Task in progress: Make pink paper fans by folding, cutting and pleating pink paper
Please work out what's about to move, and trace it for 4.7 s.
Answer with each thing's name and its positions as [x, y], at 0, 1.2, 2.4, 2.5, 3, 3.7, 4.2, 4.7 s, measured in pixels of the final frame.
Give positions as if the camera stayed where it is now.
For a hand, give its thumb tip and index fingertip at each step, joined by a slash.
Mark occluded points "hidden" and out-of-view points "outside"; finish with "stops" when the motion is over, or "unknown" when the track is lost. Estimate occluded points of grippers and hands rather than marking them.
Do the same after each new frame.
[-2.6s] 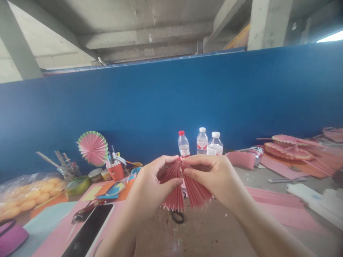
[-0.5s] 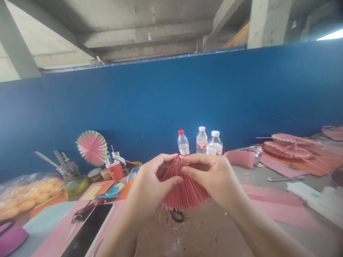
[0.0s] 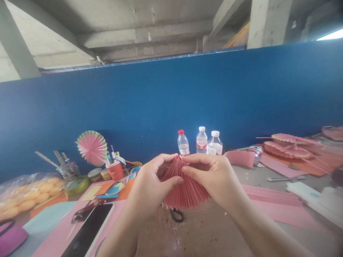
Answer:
pink pleated paper fan: [184, 187] [182, 185] [178, 167] [174, 170] [192, 160] [207, 165] [182, 161] [176, 160]
left hand: [181, 177]/[181, 158] [183, 175]/[180, 157] [178, 165]/[174, 149] [176, 167]/[174, 151] [186, 172]/[189, 175] [192, 189]/[198, 189] [180, 167]/[179, 157] [164, 157]/[160, 151]
right hand: [183, 168]/[179, 160] [182, 167]/[180, 160] [195, 177]/[193, 152] [190, 160]/[187, 148] [195, 153]/[189, 157] [221, 150]/[212, 170] [196, 150]/[193, 154] [178, 163]/[178, 162]

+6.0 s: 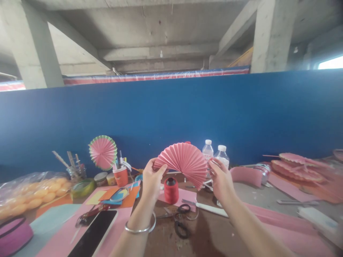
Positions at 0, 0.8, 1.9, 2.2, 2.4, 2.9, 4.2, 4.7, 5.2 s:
pink pleated paper fan: [183, 158] [190, 166] [195, 169] [188, 177] [178, 183] [172, 192] [177, 191] [181, 182] [182, 179]
left hand: [167, 164]/[161, 161] [165, 163]/[161, 160] [176, 173]/[175, 169] [178, 174]/[175, 174] [170, 175]/[169, 174] [167, 179]/[168, 176] [176, 180]/[175, 181] [180, 182]/[180, 181] [180, 178]/[181, 181]
right hand: [210, 162]/[212, 158] [207, 159]/[205, 158] [209, 159]/[209, 160] [201, 166]/[202, 167] [207, 166]/[207, 167] [200, 172]/[200, 170] [187, 181]/[183, 176] stops

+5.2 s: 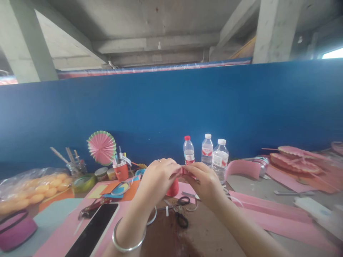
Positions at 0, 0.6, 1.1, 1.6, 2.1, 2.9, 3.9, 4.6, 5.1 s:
pink pleated paper fan: [182, 173] [187, 172] [188, 172] [186, 172] [183, 253] stops
thin white tape roll: [150, 215] [150, 215] [150, 215] [150, 215] [154, 213] [159, 211] [160, 211] [152, 211] [153, 204]
left hand: [179, 172]/[180, 175] [186, 173]/[189, 171] [188, 174]/[189, 173] [184, 173]/[186, 172] [158, 212]/[163, 214] [157, 226]/[161, 223] [156, 228]/[160, 227] [156, 227]/[153, 197] [157, 221]/[159, 218]
right hand: [186, 174]/[182, 170] [189, 174]/[188, 169] [193, 175]/[191, 171] [189, 174]/[188, 169] [178, 194]/[178, 199] [163, 204]/[165, 209] [164, 205]/[166, 206] [156, 226]/[157, 228] [164, 211]/[161, 207]

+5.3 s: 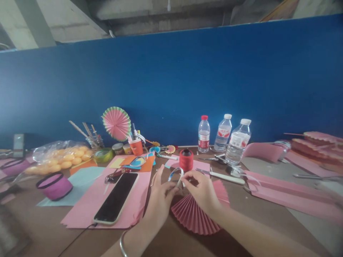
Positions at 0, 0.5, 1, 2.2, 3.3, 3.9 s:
pink pleated paper fan: [196, 215] [196, 215] [196, 215] [200, 212] [193, 155] [198, 161]
thin white tape roll: [176, 178] [172, 182] [173, 186] [159, 181] hidden hidden
left hand: [174, 187]/[178, 190] [176, 191]/[182, 190] [175, 193]/[179, 200] [176, 188]/[180, 185] [193, 152]/[201, 151] [207, 159]/[204, 152]
right hand: [183, 179]/[182, 180] [184, 181]/[184, 181] [182, 187]/[179, 186] [204, 192]/[196, 175] [204, 156]/[206, 132] [210, 166]/[220, 150]

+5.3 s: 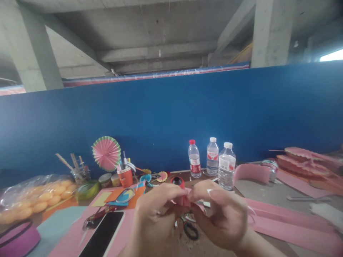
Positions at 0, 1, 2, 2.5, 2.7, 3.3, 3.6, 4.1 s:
pink pleated paper fan: [183, 198] [163, 183] [159, 181] stops
left hand: [186, 205]/[190, 198] [173, 207]/[177, 196] [174, 211]/[179, 198] [174, 211]/[180, 198] [175, 209]/[181, 198] [176, 208]/[182, 198] [177, 207]/[182, 198] [177, 211]/[181, 200]
right hand: [199, 205]/[209, 193] [187, 198]/[204, 195] [188, 195]/[205, 202] [192, 196]/[209, 206] [190, 195]/[206, 202] [187, 191]/[204, 199] [189, 192]/[204, 201] [187, 191]/[201, 200]

